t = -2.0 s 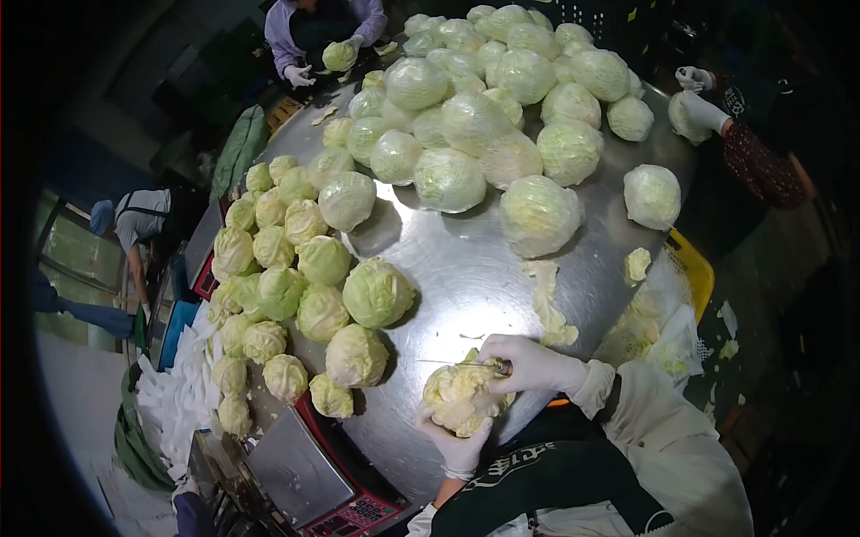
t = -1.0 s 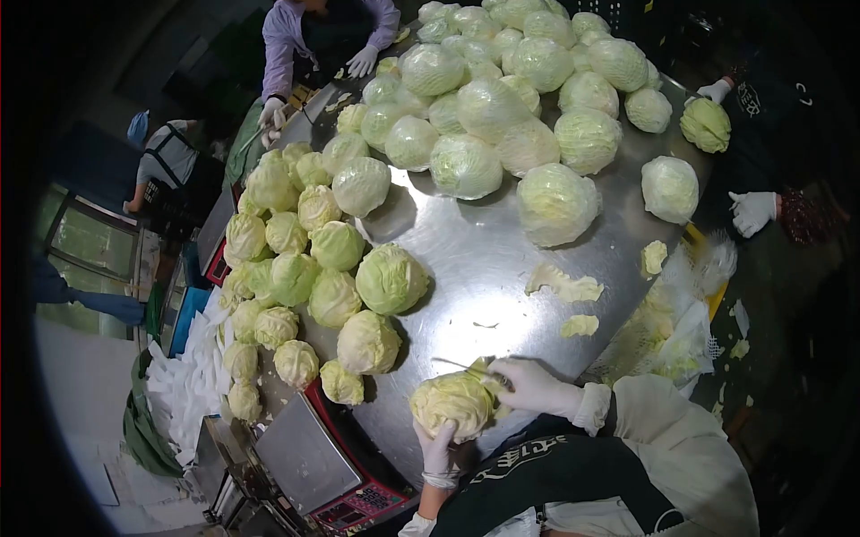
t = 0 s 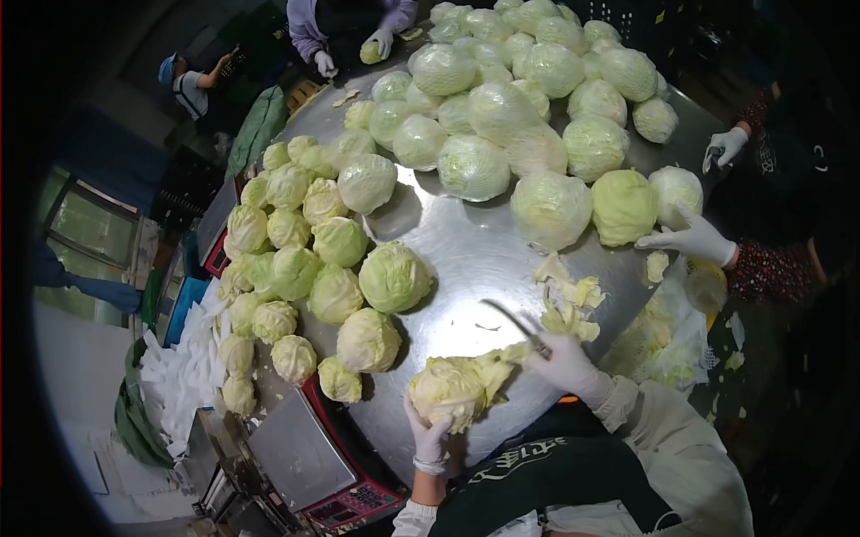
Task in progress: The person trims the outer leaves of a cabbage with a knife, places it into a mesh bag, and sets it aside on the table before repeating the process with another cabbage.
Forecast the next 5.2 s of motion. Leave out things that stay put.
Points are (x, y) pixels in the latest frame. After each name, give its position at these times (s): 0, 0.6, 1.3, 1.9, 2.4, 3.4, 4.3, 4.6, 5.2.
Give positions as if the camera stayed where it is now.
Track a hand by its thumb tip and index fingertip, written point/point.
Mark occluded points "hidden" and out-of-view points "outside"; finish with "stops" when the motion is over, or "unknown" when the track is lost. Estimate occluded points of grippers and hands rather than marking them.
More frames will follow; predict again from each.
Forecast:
curved knife: (517, 326) (519, 339) (489, 374) (492, 365) (517, 337) (558, 286) (523, 380) (517, 391) (556, 295)
pale yellow cabbage: (447, 393) (463, 394) (496, 389) (498, 391) (481, 407) (454, 421) (336, 359) (294, 339) (296, 329)
left hand: (449, 416)/(414, 383) (470, 434)/(421, 375) (502, 425)/(489, 371) (499, 426)/(490, 370) (490, 446)/(461, 392) (424, 418)/(456, 396) (321, 382)/(324, 346) (261, 360)/(280, 334) (544, 373)/(506, 329)
right hand: (528, 353)/(533, 347) (529, 368)/(526, 361) (515, 403)/(513, 366) (515, 387)/(507, 356) (534, 342)/(536, 304) (541, 324)/(550, 309) (525, 431)/(509, 417) (529, 437)/(522, 426) (561, 308)/(558, 289)

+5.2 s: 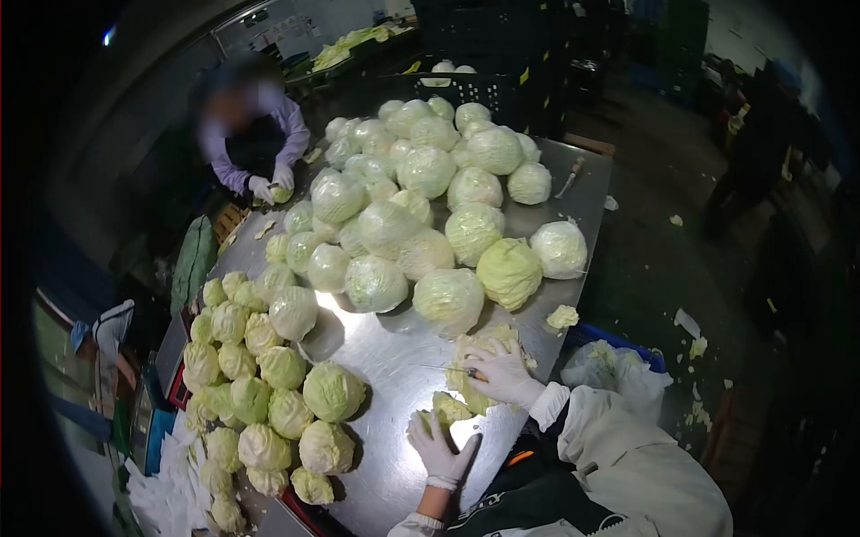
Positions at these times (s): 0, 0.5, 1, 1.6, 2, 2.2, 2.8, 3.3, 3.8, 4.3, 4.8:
curved knife: (468, 372) (613, 333) (609, 338) (554, 350) (478, 433) (483, 453) (456, 434) (425, 455) (398, 447) (447, 398) (419, 455)
light green cabbage: (509, 273) (509, 273) (525, 278) (505, 394) (442, 463) (444, 464) (449, 464) (433, 479) (430, 465) (420, 472) (432, 463)
bunch of loose cabbage leaves: (484, 365) (579, 380) (604, 357) (604, 357) (604, 357) (604, 357) (604, 357) hidden hidden hidden hidden
bunch of large cabbage leaves: hidden hidden hidden hidden hidden hidden hidden hidden hidden (454, 431) (433, 428)
left hand: (479, 438)/(433, 411) (533, 346)/(522, 316) (546, 300)/(532, 259) (525, 420)/(475, 377) (466, 484)/(407, 451) (470, 480)/(410, 453) (475, 480)/(415, 454) (440, 502)/(389, 482) (434, 478)/(387, 471) (396, 485)/(378, 477) (433, 471)/(392, 466)
right hand: (475, 381)/(468, 366) (615, 352)/(616, 338) (612, 359)/(614, 345) (545, 385)/(538, 370) (491, 453)/(485, 431) (497, 465)/(490, 446) (491, 446)/(488, 438) (444, 473)/(432, 454) (420, 452)/(409, 441) (465, 410)/(469, 404) (438, 460)/(425, 440)

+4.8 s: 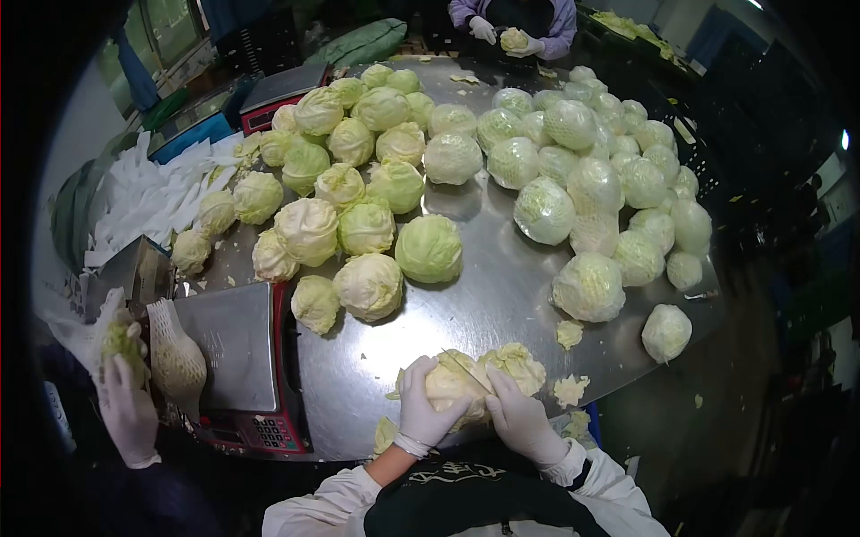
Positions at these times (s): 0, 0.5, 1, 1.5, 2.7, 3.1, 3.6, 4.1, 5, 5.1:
curved knife: (476, 377) (503, 326) (482, 353) (473, 337) (459, 328) (457, 365) (448, 375) (469, 356) (515, 364) (521, 365)
light green cabbage: (453, 388) (434, 394) (432, 396) (431, 376) (442, 384) (419, 401) (411, 402) (383, 404) (427, 393) (442, 397)
bunch of large cabbage leaves: (515, 368) (497, 376) (492, 391) (492, 391) (492, 391) (492, 391) (492, 391) (455, 408) hidden hidden
left hand: (467, 401)/(435, 363) (429, 406)/(404, 374) (427, 412)/(394, 381) (424, 395)/(407, 348) (455, 409)/(416, 349) (433, 429)/(389, 380) (430, 432)/(380, 382) (390, 435)/(363, 386) (394, 379)/(437, 385) (414, 381)/(450, 388)
right hand: (491, 398)/(493, 370) (514, 349)/(516, 337) (481, 391)/(485, 365) (468, 378)/(480, 337) (469, 342)/(469, 339) (471, 384)/(474, 354) (447, 399)/(451, 374) (455, 390)/(460, 378) (582, 403)/(605, 371) (494, 430)/(517, 381)

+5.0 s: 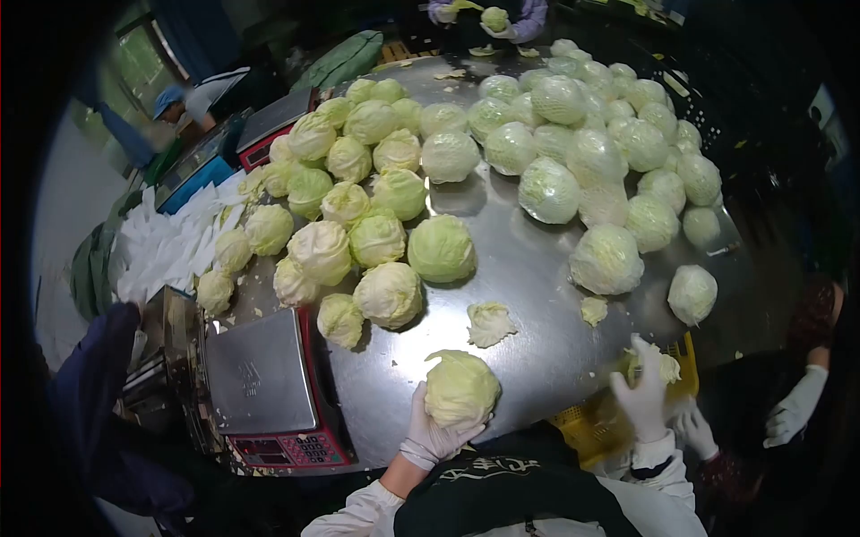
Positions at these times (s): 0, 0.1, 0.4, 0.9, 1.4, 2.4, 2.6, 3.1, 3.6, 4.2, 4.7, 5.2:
curved knife: (541, 349) (548, 349) (563, 349) (514, 370) (574, 336) hidden hidden (679, 363) (677, 95) outside hidden (700, 1)
light green cabbage: (461, 389) (475, 391) (457, 396) (455, 386) (403, 310) (358, 183) stops
left hand: (423, 381)/(467, 381) (443, 380)/(480, 382) (437, 381)/(483, 384) (494, 414)/(490, 375) (353, 328)/(412, 300) (551, 296)/(534, 255) (617, 306)/(613, 238) (621, 319)/(619, 312) (666, 363)/(670, 360) (749, 212)/(750, 184) (815, 221)/(818, 195) (791, 414)/(811, 418)
right hand: (612, 379)/(631, 343) (525, 418)/(542, 365) (559, 372)/(560, 366) (514, 397)/(514, 381) (544, 367)/(550, 365) (628, 417)/(649, 389) (639, 422)/(655, 406) (666, 386)/(669, 381) (667, 128)/(666, 125) (660, 5)/(667, 5) outside (726, 32)/(729, 33)

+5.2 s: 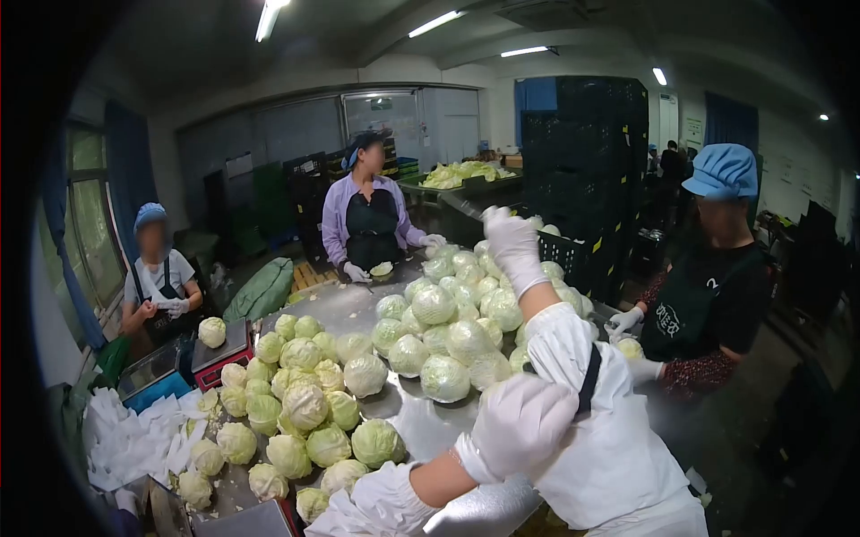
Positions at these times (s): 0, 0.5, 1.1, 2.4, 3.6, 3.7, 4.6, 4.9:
curved knife: (473, 211) (515, 232) (501, 386) (459, 516) (442, 496) (458, 496) hidden hidden
large pale cabbage: (504, 408) (504, 408) (497, 412) (436, 530) (429, 528) (431, 520) (453, 526) (449, 536)
white foam mesh sleeve: hidden hidden (497, 409) (442, 527) (435, 525) (442, 515) (467, 516) (513, 499)
left hand: (562, 412)/(566, 405) (560, 465)/(545, 451) (444, 508)/(440, 500) (437, 511)/(408, 498) (434, 516)/(400, 494) (444, 507)/(405, 487) (415, 522)/(434, 515) (424, 524)/(441, 506)
right hand: (494, 221)/(497, 219) (539, 223)/(536, 228) (501, 412)/(507, 388) (487, 533)/(485, 519) (453, 510)/(451, 502) (453, 501)/(451, 490) (464, 521)/(462, 528) (550, 474)/(544, 480)

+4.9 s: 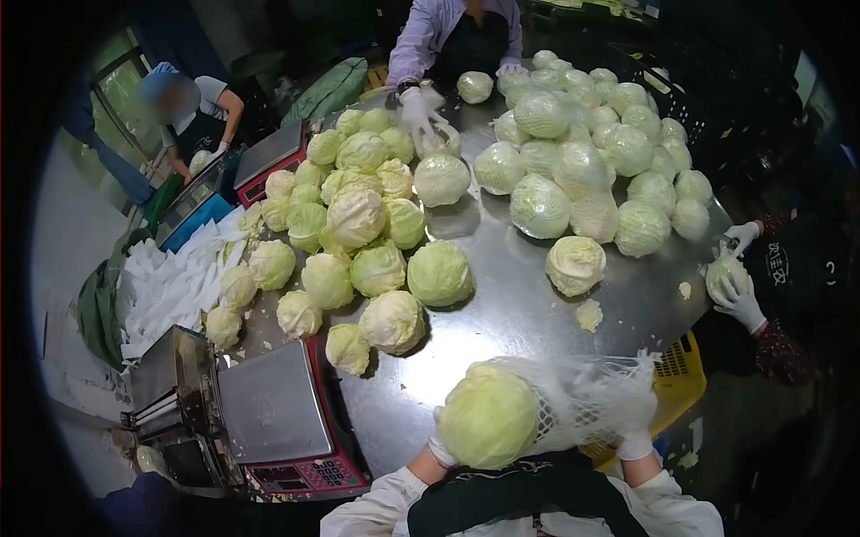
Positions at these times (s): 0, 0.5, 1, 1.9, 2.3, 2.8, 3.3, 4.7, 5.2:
curved knife: hidden (662, 411) (632, 385) (561, 323) (549, 334) (531, 350) (518, 361) (526, 369) (522, 324)
large pale cabbage: (489, 416) (485, 387) (531, 391) (552, 384) (504, 386) (511, 366) (513, 367) (513, 376) (506, 386)
white foam mesh sleeve: (578, 400) (594, 399) (579, 408) (623, 390) stops
left hand: (472, 413)/(496, 385) (481, 412)/(472, 350) (538, 426)/(507, 362) (558, 406)/(536, 366) (485, 404)/(477, 361) (525, 385)/(479, 338) (531, 390)/(494, 351) (532, 400)/(496, 360) (522, 409)/(487, 372)
right hand: (630, 388)/(621, 392) (669, 432)/(661, 419) (605, 409)/(604, 397) (577, 343)/(570, 334) (600, 373)/(600, 357) (534, 377)/(539, 346) (540, 381)/(545, 347) (547, 392)/(549, 361) (538, 341)/(536, 332)

